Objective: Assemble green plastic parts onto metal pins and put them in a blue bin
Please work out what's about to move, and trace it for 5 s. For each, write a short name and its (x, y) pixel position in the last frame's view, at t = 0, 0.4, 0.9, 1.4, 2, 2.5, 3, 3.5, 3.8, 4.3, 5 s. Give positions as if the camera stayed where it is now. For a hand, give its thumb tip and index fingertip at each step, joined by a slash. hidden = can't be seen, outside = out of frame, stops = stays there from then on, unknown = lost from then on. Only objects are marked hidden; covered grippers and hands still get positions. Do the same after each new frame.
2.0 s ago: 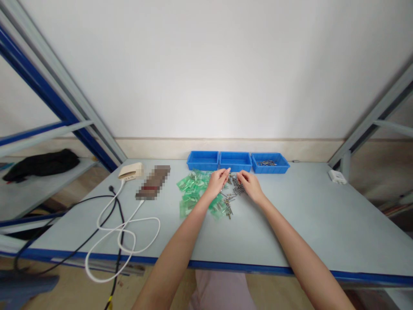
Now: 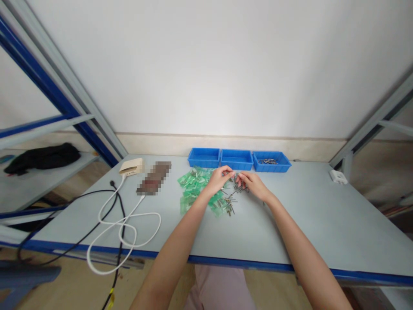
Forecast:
metal pin: (234, 173) (235, 173) (236, 172) (237, 172) (273, 163) hidden hidden hidden hidden hidden hidden
short metal sleeve: (239, 174) (240, 173) (240, 172) (241, 172) (276, 164) hidden hidden hidden hidden hidden hidden
short metal sleeve: hidden hidden hidden hidden hidden hidden (235, 187) (238, 174) stops
left hand: (235, 173)/(234, 176) (236, 173)/(235, 177) (235, 171)/(232, 177) (235, 172)/(231, 180) (231, 196)/(230, 193) (228, 194)/(225, 195) (235, 183)/(234, 184) (235, 174)/(231, 174) (236, 176)/(233, 180) (235, 173)/(233, 178) (233, 171)/(231, 179)
right hand: (238, 174)/(238, 183) (241, 173)/(240, 182) (240, 173)/(240, 180) (241, 172)/(245, 183) (276, 159)/(271, 170) (240, 180)/(243, 189) (235, 189)/(234, 191) (237, 176)/(237, 183) (240, 174)/(239, 182) (240, 175)/(243, 184) (240, 174)/(243, 184)

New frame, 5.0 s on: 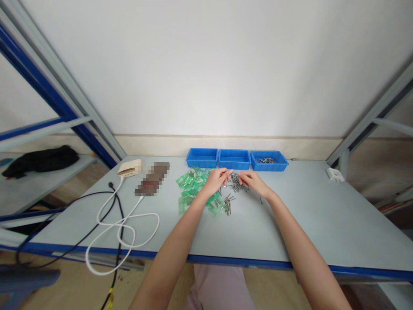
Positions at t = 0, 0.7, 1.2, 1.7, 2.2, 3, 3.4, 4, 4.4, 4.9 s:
metal pin: hidden hidden (229, 173) (228, 172) (233, 173) (233, 172) (257, 158) (265, 175) (261, 177) (266, 162)
short metal sleeve: hidden hidden (229, 180) (235, 174) (238, 173) (237, 173) (260, 160) (269, 175) (265, 178) hidden
left hand: (231, 170)/(229, 179) (227, 188)/(227, 189) (231, 173)/(228, 173) (230, 172)/(228, 177) (233, 175)/(231, 180) (232, 173)/(230, 181) (235, 187)/(232, 186) (226, 196)/(228, 197) (226, 194)/(229, 195) (233, 189)/(235, 183)
right hand: (238, 174)/(241, 184) (250, 167)/(248, 174) (229, 182)/(227, 185) (235, 174)/(235, 184) (238, 173)/(238, 180) (237, 174)/(240, 183) (262, 160)/(258, 165) (274, 165)/(271, 163) (264, 179)/(265, 180) (270, 160)/(277, 155)

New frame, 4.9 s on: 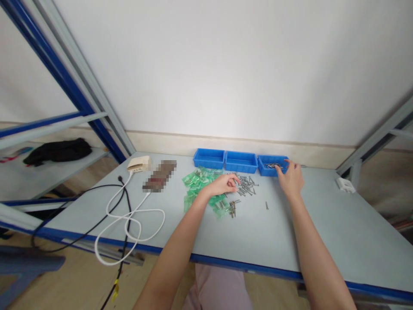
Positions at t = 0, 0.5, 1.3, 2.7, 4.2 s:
short metal sleeve: hidden (230, 185) (243, 173) stops
left hand: (239, 191)/(241, 186) (237, 171)/(237, 172) (238, 173)/(236, 177) stops
right hand: (277, 165)/(284, 160) (229, 187)/(227, 188) (244, 173)/(243, 180) (245, 173)/(248, 182) (244, 174)/(246, 183)

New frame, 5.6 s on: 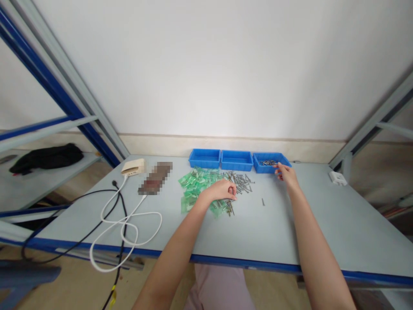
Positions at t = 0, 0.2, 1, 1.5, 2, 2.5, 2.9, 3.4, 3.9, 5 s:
metal pin: hidden hidden (230, 197) (235, 175) (234, 174) (236, 173) (236, 173) (240, 175) (267, 162) hidden
short metal sleeve: hidden hidden (241, 184) (235, 182) (241, 175) (240, 173) (241, 173) (243, 175) (271, 164) hidden
metal pin: hidden hidden hidden hidden hidden hidden hidden hidden (245, 201) (232, 171)
left hand: (237, 200)/(235, 198) (234, 200)/(233, 199) (232, 199)/(231, 199) (240, 176)/(236, 176) (237, 176)/(234, 180) (235, 173)/(233, 180) (236, 174)/(233, 179) (239, 177)/(233, 184) (248, 206)/(247, 202) (234, 171)/(230, 174)
right hand: (276, 160)/(273, 167) (262, 166)/(261, 171) (241, 183)/(242, 188) (234, 186)/(232, 188) (240, 174)/(240, 184) (240, 173)/(242, 183) (240, 173)/(242, 180) (242, 175)/(248, 183) (272, 158)/(263, 166) (237, 177)/(239, 184)

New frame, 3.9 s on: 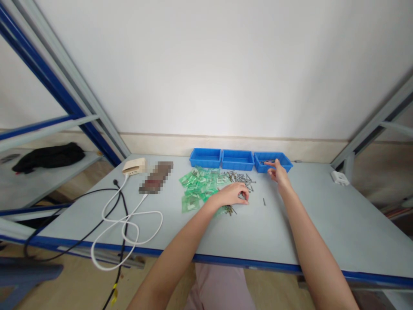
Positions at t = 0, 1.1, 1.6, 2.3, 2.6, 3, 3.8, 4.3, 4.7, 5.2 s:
metal pin: (245, 201) (232, 170) (236, 172) (237, 172) (266, 157) hidden hidden hidden hidden hidden
short metal sleeve: hidden (238, 175) (242, 173) (242, 173) (269, 160) hidden hidden hidden hidden hidden
metal pin: hidden hidden hidden hidden hidden (234, 212) (233, 172) (235, 172) stops
left hand: (248, 205)/(247, 201) (234, 170)/(231, 174) (236, 173)/(233, 179) (234, 170)/(232, 179) (243, 190)/(237, 188) (232, 214)/(235, 205) (237, 173)/(233, 173) (235, 171)/(234, 178) (235, 173)/(233, 178) (236, 172)/(231, 179)
right hand: (273, 158)/(264, 165) (237, 177)/(239, 184) (242, 172)/(242, 179) (241, 174)/(243, 182) (270, 158)/(266, 164) (259, 165)/(251, 168) (237, 179)/(235, 183) (240, 173)/(239, 181) unknown

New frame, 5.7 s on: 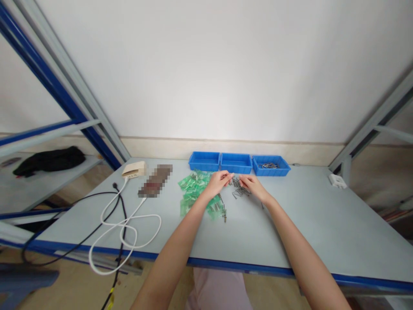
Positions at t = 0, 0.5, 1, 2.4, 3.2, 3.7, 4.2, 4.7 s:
metal pin: (236, 175) (255, 167) hidden hidden hidden hidden hidden hidden
short metal sleeve: (239, 176) (258, 167) hidden hidden hidden hidden hidden hidden
metal pin: hidden hidden hidden (229, 182) (233, 179) (235, 175) stops
short metal sleeve: hidden hidden hidden (226, 206) (238, 180) (241, 176) stops
left hand: (234, 175)/(230, 182) (233, 174)/(233, 182) (241, 198)/(239, 192) (230, 184)/(232, 186) (235, 181)/(234, 186) (234, 176)/(233, 182) (234, 175)/(232, 180) (235, 176)/(232, 179)
right hand: (239, 176)/(243, 186) (254, 166)/(252, 174) (266, 173)/(265, 167) (227, 208)/(226, 204) (238, 180)/(238, 183) (239, 176)/(242, 183) stops

